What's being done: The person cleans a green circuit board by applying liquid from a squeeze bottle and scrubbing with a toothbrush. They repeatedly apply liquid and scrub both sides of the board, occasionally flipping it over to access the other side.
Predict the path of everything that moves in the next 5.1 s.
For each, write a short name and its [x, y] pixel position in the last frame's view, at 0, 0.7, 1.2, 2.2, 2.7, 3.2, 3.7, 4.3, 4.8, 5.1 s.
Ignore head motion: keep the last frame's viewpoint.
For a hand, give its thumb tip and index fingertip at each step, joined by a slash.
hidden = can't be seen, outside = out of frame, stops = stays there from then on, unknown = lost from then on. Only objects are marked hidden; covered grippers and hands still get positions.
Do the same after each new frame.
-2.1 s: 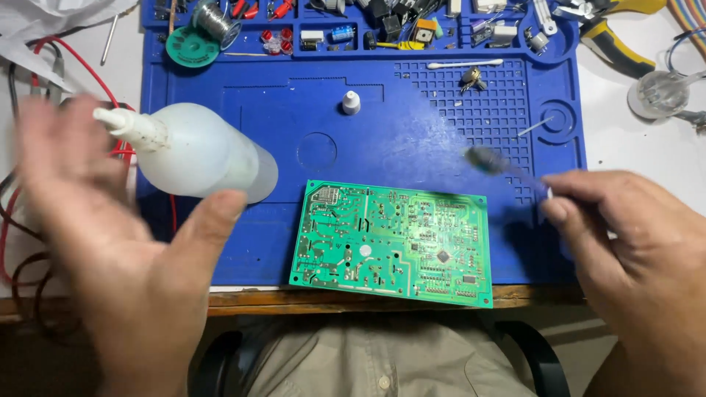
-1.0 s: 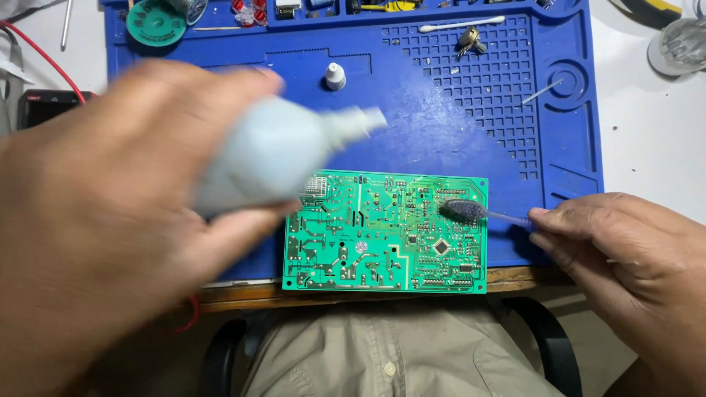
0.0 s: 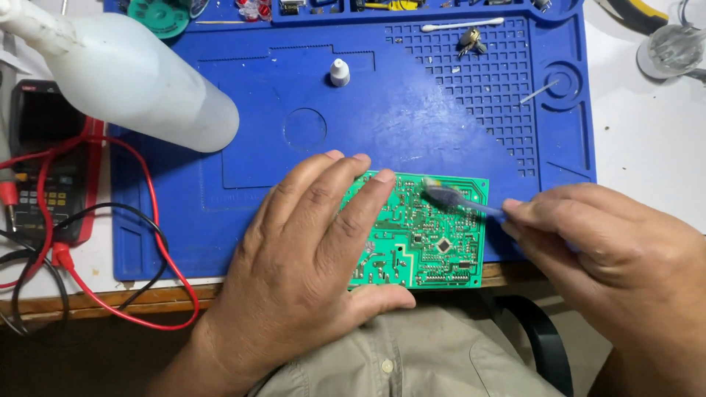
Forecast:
purple toothbrush: [480, 206] [503, 203] [498, 202] [495, 228] [464, 258] [513, 190] [547, 97] [558, 74] [599, 103] [599, 103]
green circuit board: [388, 232] [390, 230] [391, 230] [392, 232] [392, 232] [387, 235] [400, 240] [391, 210] [372, 198] [372, 198]
small white bottle cap: [340, 73] [340, 73] [340, 73] [340, 73] [340, 73] [340, 73] [340, 73] [340, 73] [340, 73] [301, 69]
left hand: [419, 307]/[381, 176] [409, 309]/[385, 196] [411, 311]/[386, 196] [409, 311]/[384, 198] [410, 311]/[385, 201] [409, 309]/[383, 202] [404, 304]/[374, 195] [396, 279]/[358, 173] [135, 156]/outside [205, 113]/[92, 31]
right hand: [514, 227]/[515, 211] [528, 229]/[527, 211] [525, 235]/[522, 215] [530, 250]/[527, 230] [517, 260]/[513, 240] [546, 224]/[545, 201] [600, 148]/[596, 134] [600, 159]/[618, 130] [375, 120]/[371, 52] [324, 73]/[326, 64]

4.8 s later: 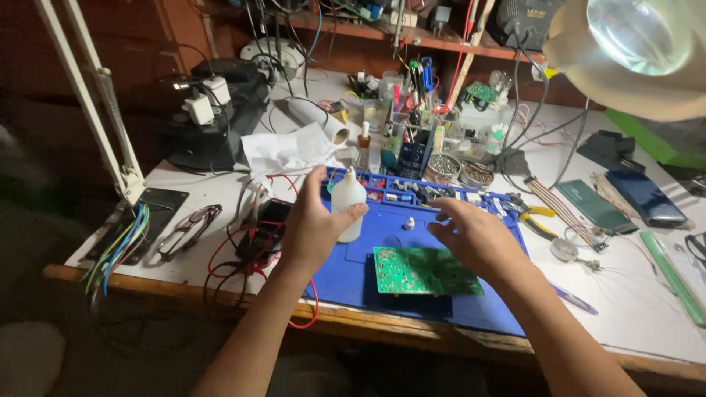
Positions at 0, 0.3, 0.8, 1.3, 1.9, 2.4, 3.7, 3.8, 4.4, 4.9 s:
translucent white squeeze bottle: [349, 206] [348, 197] [348, 201] [352, 202] [351, 207] [339, 197] [374, 112] stops
small white bottle cap: [409, 224] [398, 214] [376, 196] [349, 172] [344, 170] [340, 167] [391, 80] [391, 80] hidden hidden
left hand: [362, 208]/[326, 169] [366, 213]/[342, 182] [366, 211]/[339, 187] [369, 215]/[339, 191] [368, 217]/[338, 193] [362, 209]/[330, 183] [419, 173]/[418, 140] [427, 216]/[429, 177] [425, 283]/[408, 228] [271, 248]/[254, 222]
right hand: [431, 228]/[431, 208] [405, 217]/[404, 216] [353, 175]/[345, 173] [356, 181]/[344, 166] [341, 183]/[364, 174] [393, 204]/[396, 180] [455, 210]/[457, 204] [457, 205]/[460, 205] [473, 261]/[466, 250] [463, 261]/[454, 244]

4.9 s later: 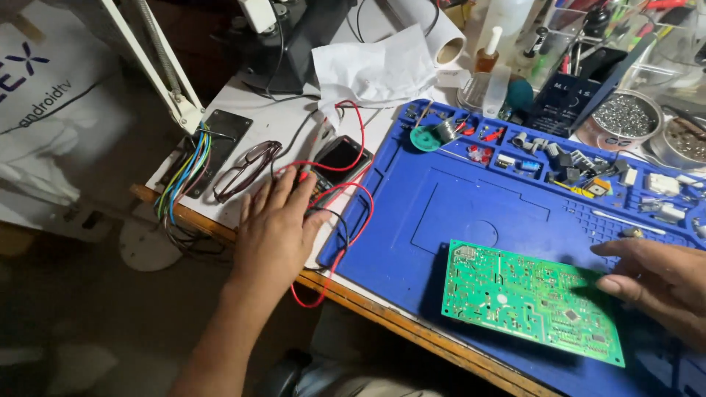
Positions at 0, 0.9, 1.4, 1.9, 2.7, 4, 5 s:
red and black multimeter with leads: [329, 174] [309, 154] stops
left hand: [327, 214]/[314, 176] [507, 342]/[538, 275] [556, 273]/[549, 287] [551, 270]/[540, 287] [547, 265]/[534, 281] [540, 264]/[508, 273] [539, 269]/[556, 299]
right hand: [602, 284]/[597, 251] [612, 304]/[610, 305] [621, 305]/[624, 314] [629, 297]/[615, 308] [624, 294]/[620, 294] [620, 291]/[623, 288] [620, 296]/[623, 285]

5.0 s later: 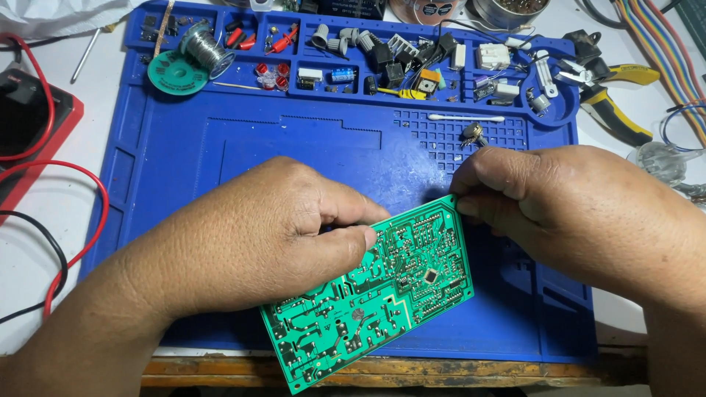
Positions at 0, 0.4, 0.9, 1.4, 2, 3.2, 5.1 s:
purple toothbrush: hidden hidden hidden hidden hidden [599, 264] [629, 267]
green circuit board: [370, 291] [369, 287] [370, 284] [374, 281] [368, 281] [374, 275] [374, 279]
left hand: [362, 243]/[398, 265] [362, 236]/[400, 260] [359, 232]/[390, 253] [359, 230]/[351, 259] [349, 226]/[318, 240] [349, 209]/[337, 237] unknown
right hand: [471, 216]/[472, 201] [473, 216]/[473, 200] [471, 213]/[467, 200] [467, 208]/[466, 191] [492, 177]/[507, 197] [530, 159]/[522, 144] [593, 274]/[605, 257]

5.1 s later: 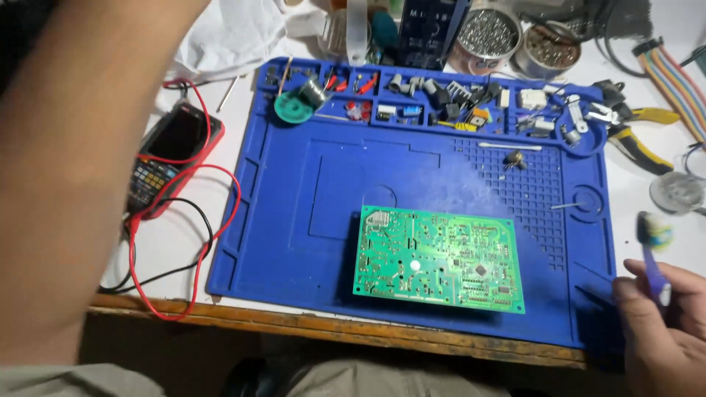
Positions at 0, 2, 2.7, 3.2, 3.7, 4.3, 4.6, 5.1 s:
translucent white squeeze bottle: hidden [304, 258] [344, 302] [367, 303] [340, 305] [334, 308] [288, 244] [255, 219]
purple toothbrush: [655, 270] [423, 142] [485, 309] [475, 309] stops
right hand: [625, 278]/[636, 264] [401, 167]/[402, 140] [539, 355]/[522, 312] [519, 342]/[507, 317] [515, 342]/[506, 313] [515, 341]/[509, 313] [515, 340]/[507, 312] [520, 348]/[510, 314]

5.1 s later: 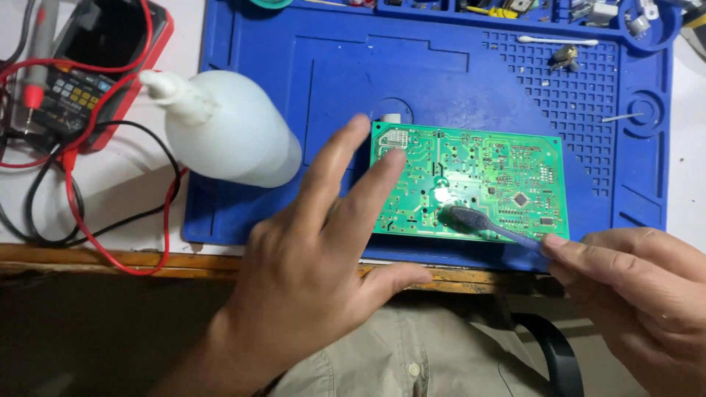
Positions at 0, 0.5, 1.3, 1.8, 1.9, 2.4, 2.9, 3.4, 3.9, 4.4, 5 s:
purple toothbrush: [511, 233] [501, 227] [487, 236] [485, 248] [506, 248] [505, 262] [497, 266] [497, 259] [508, 240] [497, 250] [497, 213]
green circuit board: [468, 183] [467, 192] [474, 192] stops
left hand: [425, 282]/[391, 166] [415, 259]/[406, 141] [403, 264]/[411, 148] [402, 264]/[410, 147] [403, 264]/[409, 146] [403, 264]/[409, 145] [404, 263]/[411, 146] [405, 263]/[409, 146] [405, 262]/[411, 148] [403, 260]/[411, 150] [402, 264]/[414, 154]
right hand: [561, 275]/[552, 239] [544, 258]/[541, 236] [544, 267]/[533, 235] [546, 276]/[533, 246] [564, 278]/[550, 243] [559, 288]/[547, 254] [556, 294]/[543, 258] [556, 282]/[548, 254] [558, 267]/[550, 242] [550, 271]/[542, 243] [538, 247]/[534, 223]

